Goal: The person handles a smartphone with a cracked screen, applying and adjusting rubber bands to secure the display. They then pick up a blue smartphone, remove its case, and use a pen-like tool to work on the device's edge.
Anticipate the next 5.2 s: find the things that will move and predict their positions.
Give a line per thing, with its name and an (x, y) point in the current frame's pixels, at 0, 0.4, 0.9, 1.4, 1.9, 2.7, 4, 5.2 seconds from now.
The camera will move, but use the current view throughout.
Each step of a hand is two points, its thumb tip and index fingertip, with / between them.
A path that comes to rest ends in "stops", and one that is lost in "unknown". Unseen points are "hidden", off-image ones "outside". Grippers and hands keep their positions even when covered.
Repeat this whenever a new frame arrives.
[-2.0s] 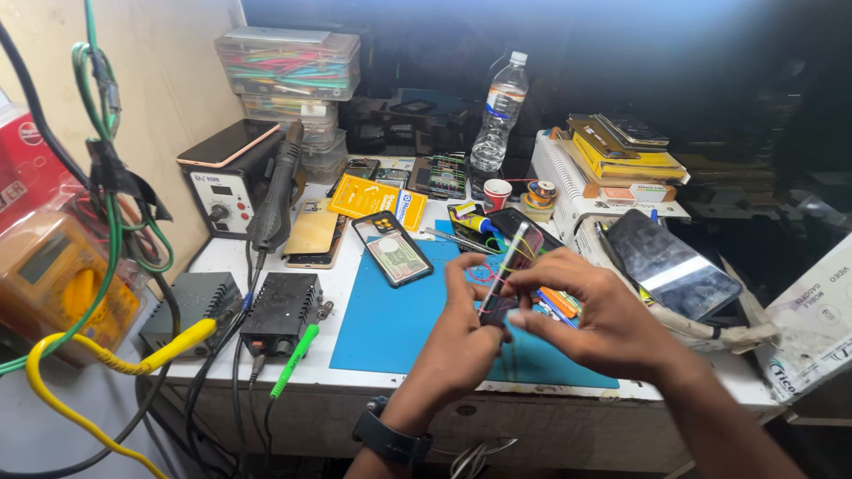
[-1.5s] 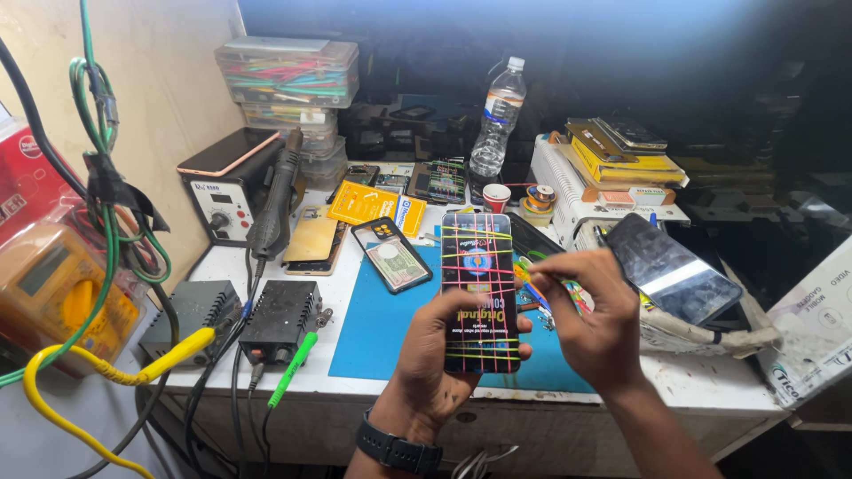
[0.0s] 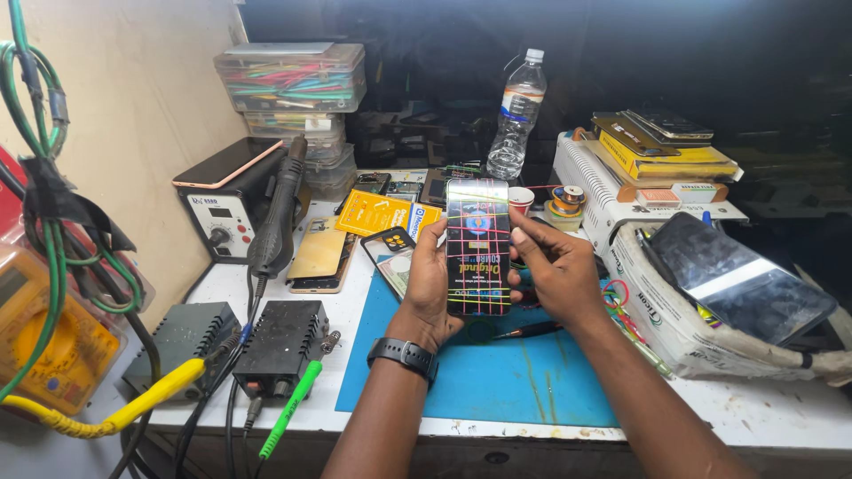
smartphone wrapped in rubber bands: (478, 247) (477, 253) (477, 260) (476, 261) (498, 304) (435, 267) (423, 238) (465, 180)
left hand: (442, 216)/(509, 226) (441, 220)/(506, 232) (443, 224)/(509, 243) (443, 225)/(509, 244) (470, 237)/(535, 287) (300, 265)/(346, 262) (414, 242)/(404, 230) (384, 226)/(385, 236)
right hand: (516, 237)/(508, 211) (513, 248)/(512, 214) (512, 252)/(513, 207) (512, 254)/(514, 212) (528, 241)/(513, 246) (473, 266)/(475, 252) (442, 271)/(453, 238) (477, 178)/(477, 178)

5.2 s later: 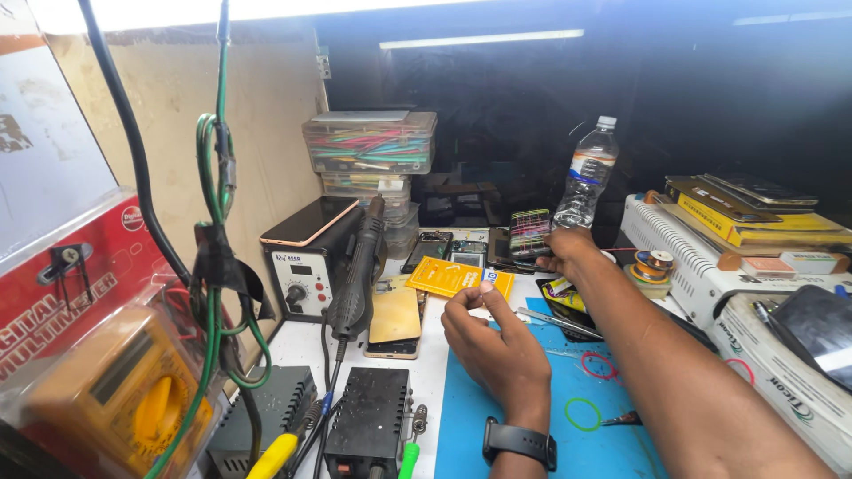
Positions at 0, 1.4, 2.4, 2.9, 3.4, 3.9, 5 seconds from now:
smartphone wrapped in rubber bands: (530, 236) (567, 262) stops
blue smartphone: (817, 333) (817, 333) (817, 333) (817, 333) (817, 333) (821, 349) (561, 331)
dark pen-like tool: (622, 420) (622, 420) (622, 420) (683, 430) (680, 413) (658, 420) (658, 420)
left hand: (487, 286)/(481, 296) (365, 293)/(390, 311) (479, 291)/(508, 317) (689, 458)/(651, 434) (671, 412)/(655, 400) (650, 384)/(647, 377) (638, 354)/(662, 367)
right hand: (545, 234)/(544, 235) outside outside (759, 418)/(745, 391) (783, 421)/(777, 404) outside (693, 323)/(702, 293)

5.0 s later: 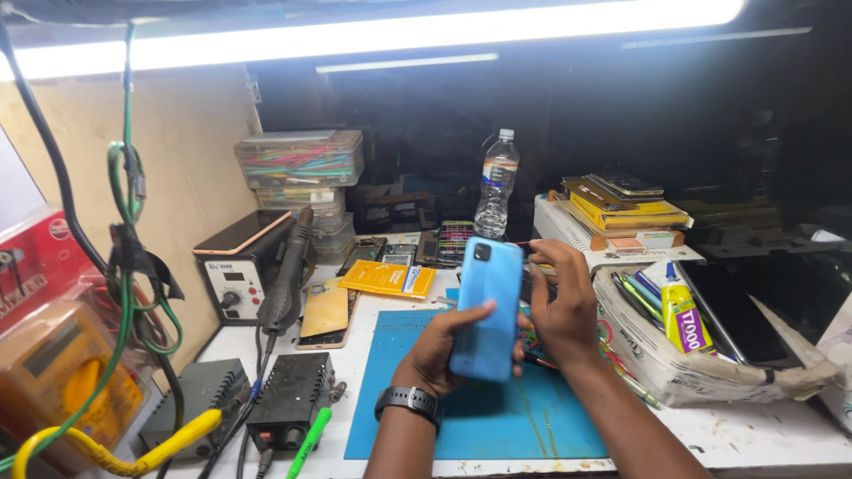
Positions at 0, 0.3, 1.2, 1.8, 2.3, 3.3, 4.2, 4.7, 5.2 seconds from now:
blue smartphone: (487, 309) (464, 295) (451, 280) (444, 281) (504, 286) (435, 280) (438, 290) (445, 295) (451, 293)
left hand: (492, 298)/(521, 310) (427, 262)/(479, 282) (464, 275)/(446, 254) (473, 280)/(420, 252) (491, 317)/(511, 254) (445, 255)/(407, 259) (465, 270)/(426, 259) (477, 279)/(435, 255) (482, 282)/(426, 233)
right hand: (535, 273)/(534, 248) (532, 278)/(540, 253) (532, 281)/(537, 265) (530, 282)/(536, 267) (511, 290)/(522, 261) (474, 325)/(477, 303) (476, 338)/(471, 332) (478, 344)/(475, 338) (481, 340)/(478, 337)

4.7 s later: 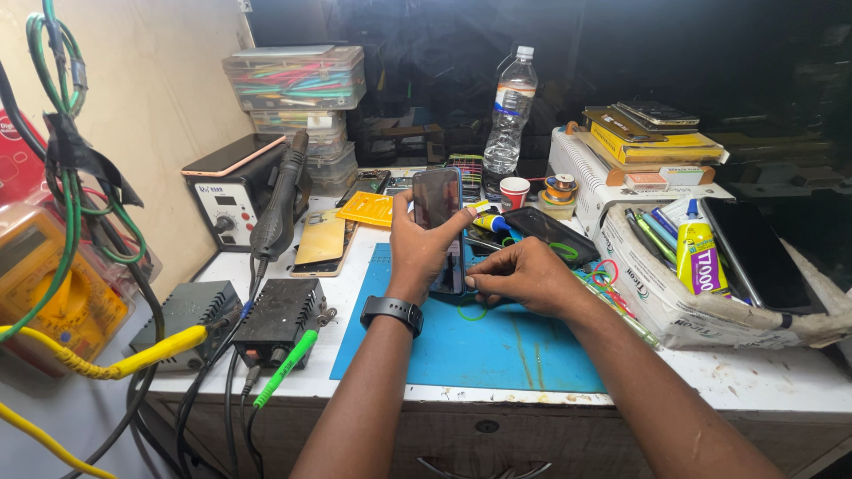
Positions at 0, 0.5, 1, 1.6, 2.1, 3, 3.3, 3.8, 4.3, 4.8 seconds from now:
blue smartphone: (439, 232) (445, 230) (448, 232) (465, 241) (478, 245) (477, 232) (473, 235) (472, 232) (496, 254) (500, 247)
left hand: (473, 214)/(431, 189) (478, 218)/(422, 164) (480, 216)/(428, 166) (474, 208)/(455, 170) (490, 216)/(471, 172) (511, 235)/(464, 165) (506, 236)/(465, 172) (501, 250)/(465, 187) (517, 286)/(505, 215) (527, 279)/(502, 200)
right hand: (472, 284)/(469, 278) (475, 280)/(472, 278) (475, 269)/(475, 269) (491, 245)/(489, 246) (516, 215)/(513, 214) (524, 212)/(509, 200) (519, 214)/(505, 203) (516, 222)/(501, 226) (519, 233)/(510, 247) (510, 235)/(502, 241)

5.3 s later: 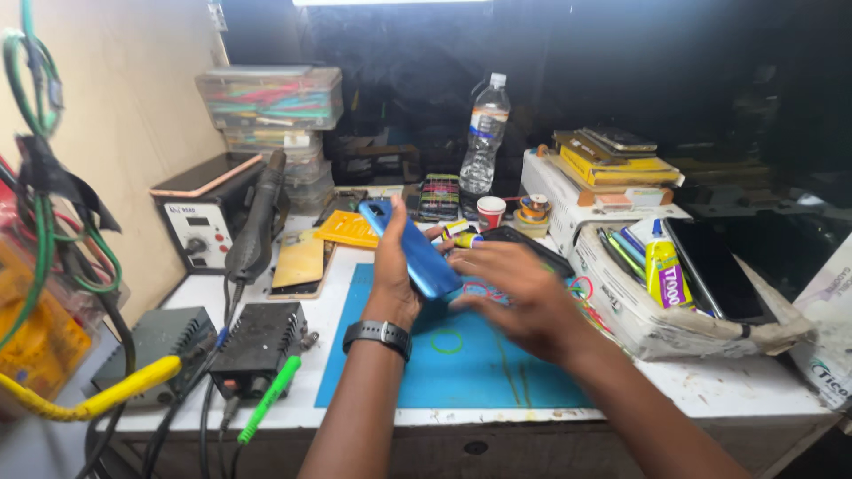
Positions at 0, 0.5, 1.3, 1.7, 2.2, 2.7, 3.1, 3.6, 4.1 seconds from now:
black smartphone in pale case: (715, 269) (711, 262) (728, 206) (544, 242) (519, 258) (519, 266) (515, 257) (524, 267) (524, 268)
left hand: (389, 199)/(419, 212) (350, 215)/(433, 213) stops
right hand: (485, 293)/(475, 263) (701, 304)/(749, 297) (687, 236)/(730, 216) (571, 250)/(542, 230) (512, 291)/(525, 241) (513, 282)/(516, 254) (556, 262)/(512, 242) (556, 258)/(514, 253) (546, 263)/(516, 254)

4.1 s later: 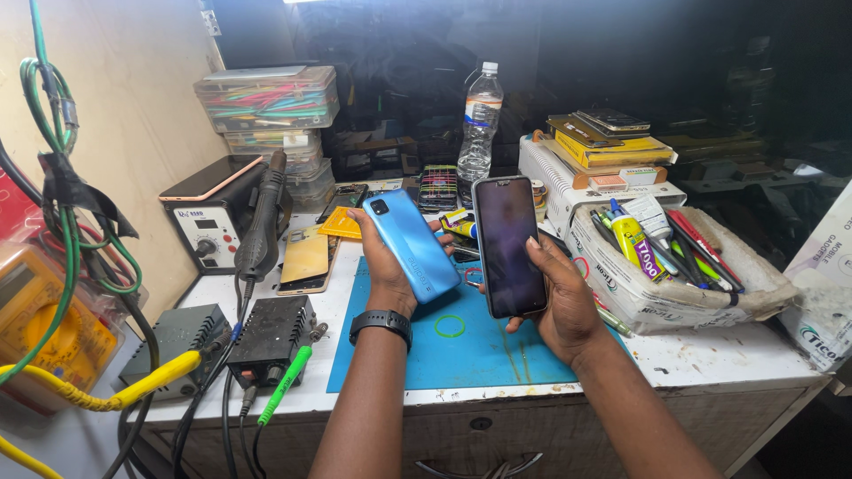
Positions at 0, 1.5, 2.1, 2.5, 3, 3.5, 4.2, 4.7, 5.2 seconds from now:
black smartphone in pale case: (510, 246) (519, 254) (526, 259) (517, 258) (495, 260) (482, 300) (481, 311) (477, 323) (476, 323)
left hand: (346, 214)/(414, 203) (347, 214)/(414, 205) (348, 213)/(413, 207) (347, 213)/(415, 207) (364, 213)/(427, 208) (370, 204)/(423, 194) stops
right hand: (532, 241)/(505, 234) (582, 222)/(493, 256) (580, 223)/(497, 267) (580, 224)/(490, 268) (551, 230)/(468, 250) (529, 347)/(471, 271) (510, 380)/(474, 267) (505, 388)/(469, 277) (502, 388)/(464, 285)

